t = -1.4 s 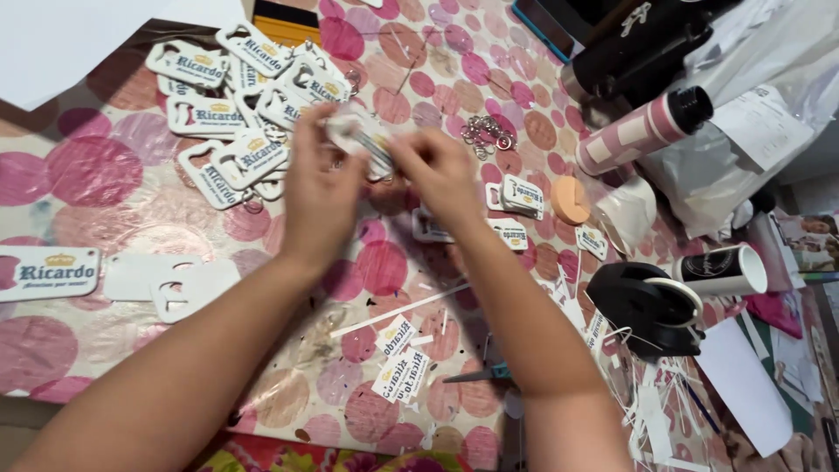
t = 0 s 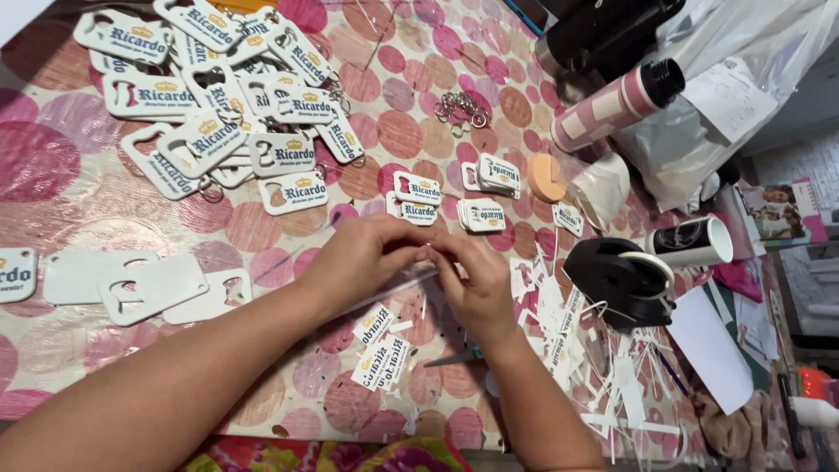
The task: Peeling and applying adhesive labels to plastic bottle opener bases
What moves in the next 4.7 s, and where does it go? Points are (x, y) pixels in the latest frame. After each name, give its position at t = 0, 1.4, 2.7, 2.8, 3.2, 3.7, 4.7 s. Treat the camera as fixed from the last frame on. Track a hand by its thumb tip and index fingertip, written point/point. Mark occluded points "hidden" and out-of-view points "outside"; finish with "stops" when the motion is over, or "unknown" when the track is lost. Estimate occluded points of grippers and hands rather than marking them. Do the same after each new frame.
white Ricardo bottle opener: (413, 210) hidden (464, 243) (456, 244) stops
metal key ring: (427, 246) (501, 267) (497, 249) (492, 248) (487, 247) (481, 247) (491, 254)
left hand: (426, 255)/(438, 240) (453, 244)/(460, 231) (466, 240)/(463, 227) (484, 269)/(469, 237) (464, 262)/(464, 237) (462, 261)/(469, 230) (468, 263)/(459, 237)
right hand: (429, 251)/(427, 241) (518, 244)/(520, 243) (503, 243)/(506, 246) (498, 245)/(500, 248) (489, 249)/(491, 252) (482, 248)/(482, 253) (499, 255)/(481, 256)

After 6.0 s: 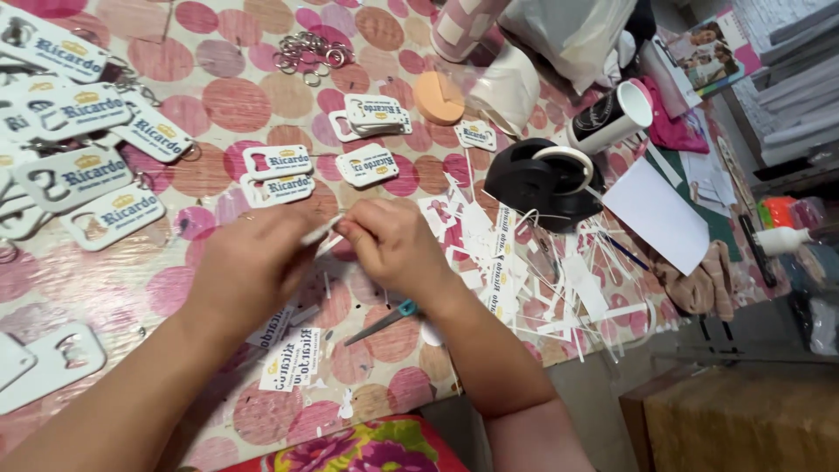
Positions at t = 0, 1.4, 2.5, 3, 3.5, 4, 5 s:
white Ricardo bottle opener: (321, 232) (62, 41) (154, 67) stops
white Ricardo bottle opener: (277, 161) (277, 161) (277, 161) (279, 161) (280, 153) (307, 182) (307, 216)
metal key ring: (340, 223) hidden (121, 32) stops
metal key ring: hidden hidden (285, 167) (372, 197) (367, 197) (371, 207) (351, 215)
left hand: (319, 248)/(321, 223) (321, 250)/(309, 251) (294, 210)/(276, 165) (283, 195)/(281, 161) (270, 162)/(268, 156) (286, 188)/(291, 180) (320, 222)/(290, 163)
right hand: (334, 224)/(345, 234) (52, 52)/(30, 13) (297, 177)/(288, 164) (383, 192)/(377, 183) (376, 194)/(379, 188) (376, 202)/(376, 175) (354, 216)/(352, 201)

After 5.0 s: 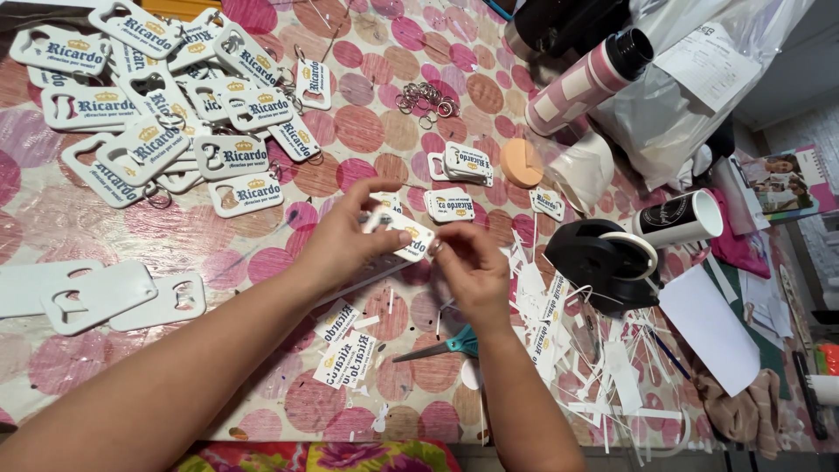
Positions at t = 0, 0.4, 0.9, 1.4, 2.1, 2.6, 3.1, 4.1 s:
white Ricardo bottle opener: (400, 235) (409, 240) (405, 239) (411, 247) (417, 256) (404, 242) (416, 253) (428, 259)
metal key ring: (435, 244) (435, 245) (427, 247) (440, 246) (426, 253) (439, 245) (451, 258) (441, 257)
left hand: (409, 243)/(397, 186) (421, 261)/(428, 244) (417, 253)/(418, 248) (417, 259)/(420, 226) (414, 256)/(427, 242) (418, 258)/(408, 221) (422, 264)/(424, 225) (421, 269)/(433, 249)
right hand: (437, 246)/(440, 232) (444, 244)/(450, 243) (437, 248)/(437, 248) (449, 242)/(450, 243) (424, 254)/(428, 243) (456, 241)/(439, 250) (469, 257)/(453, 255) (451, 263)/(450, 275)

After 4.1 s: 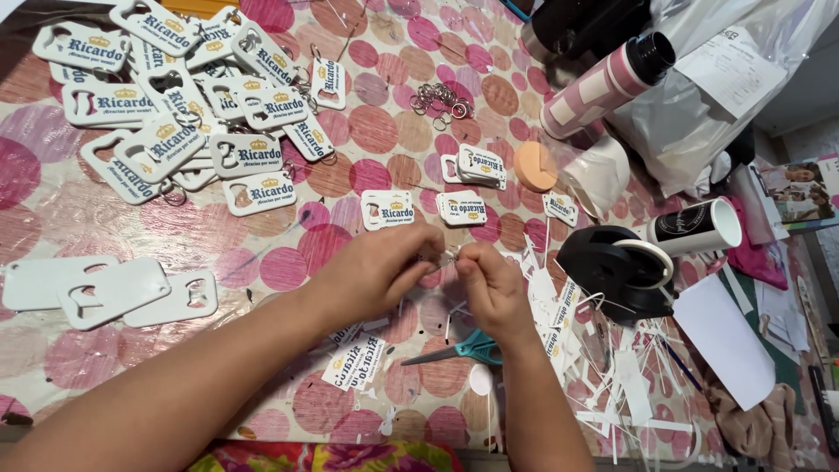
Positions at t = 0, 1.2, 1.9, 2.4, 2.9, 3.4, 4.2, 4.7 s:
white Ricardo bottle opener: (439, 258) (249, 120) stops
white Ricardo bottle opener: (461, 208) (458, 207) (467, 206) (390, 221) (375, 208) (386, 211) (405, 232) (418, 234)
metal key ring: hidden hidden hidden hidden (454, 108) (434, 233) (431, 243) (450, 241)
left hand: (432, 268)/(444, 249) (362, 180)/(348, 133) (392, 220)/(396, 188) (397, 230)/(399, 204) (380, 219)/(377, 181) (419, 234)/(432, 215) (425, 251)/(420, 249) (419, 249)/(427, 214)
right hand: (462, 263)/(461, 275) (464, 230)/(465, 196) (490, 204)/(480, 194) (452, 141)/(449, 131) (459, 110)/(461, 104) (433, 246)/(429, 243) (439, 245)/(435, 245) (459, 239)/(458, 241)

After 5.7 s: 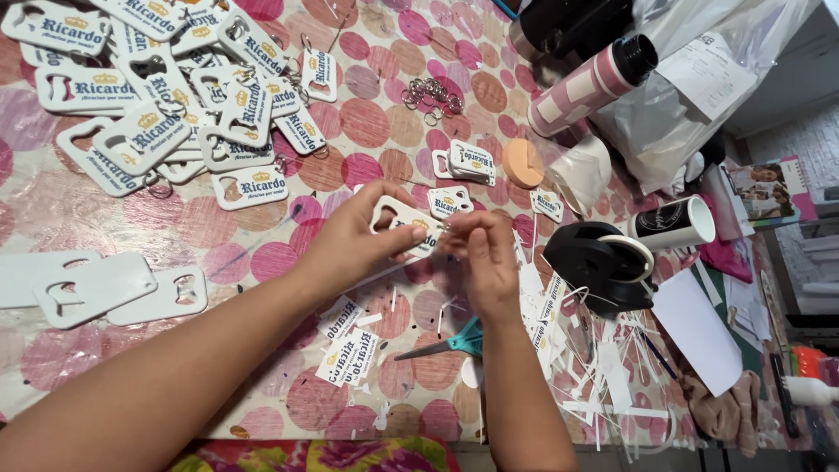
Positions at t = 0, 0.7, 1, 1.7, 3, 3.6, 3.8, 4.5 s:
white Ricardo bottle opener: (406, 227) (418, 247) (414, 249) (422, 253) hidden hidden (237, 186) (237, 186)
white Ricardo bottle opener: (471, 159) (471, 159) (471, 159) (471, 159) (462, 155) (475, 161) (433, 186) (362, 190)
metal key ring: (446, 229) (432, 249) (458, 259) (433, 251) hidden hidden hidden hidden
left hand: (421, 240)/(417, 206) (423, 255)/(426, 248) (431, 256)/(431, 228) (417, 258)/(421, 251) (205, 77)/(185, 64) (338, 149)/(334, 122) (385, 210)/(382, 172) (360, 199)/(364, 154)
right hand: (484, 229)/(462, 223) (433, 249)/(438, 249) (481, 254)/(460, 269) (436, 252)/(439, 262) (468, 173)/(467, 145) (494, 159)/(486, 159) (453, 179)/(443, 179) (392, 161)/(383, 153)

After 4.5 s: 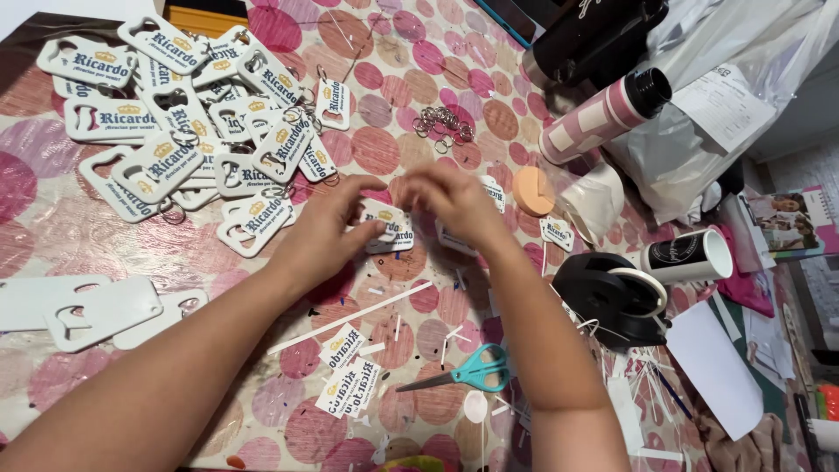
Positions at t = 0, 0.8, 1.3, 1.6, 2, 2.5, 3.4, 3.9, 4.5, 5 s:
white Ricardo bottle opener: (381, 220) (397, 249) (405, 253) (413, 262) (417, 260) (418, 271) (417, 267) (435, 278) stops
metal key ring: hidden (433, 259) (432, 275) (434, 277) stops
left hand: (379, 229)/(384, 185) (424, 270)/(429, 264) (423, 277)/(422, 275) (427, 287)/(426, 288) (428, 282)/(429, 283) (427, 279)/(430, 273) (422, 278)/(420, 264) (424, 300)/(431, 291) (421, 287)/(421, 284) (425, 310)/(432, 300)
right hand: (411, 191)/(402, 183) (440, 260)/(437, 249) (434, 281)/(443, 274) (443, 277)/(446, 276) (443, 278)/(446, 277) (459, 272)/(460, 275) (455, 274)/(459, 264) (437, 277)/(440, 284) (448, 282)/(446, 289) (441, 282)/(442, 297)

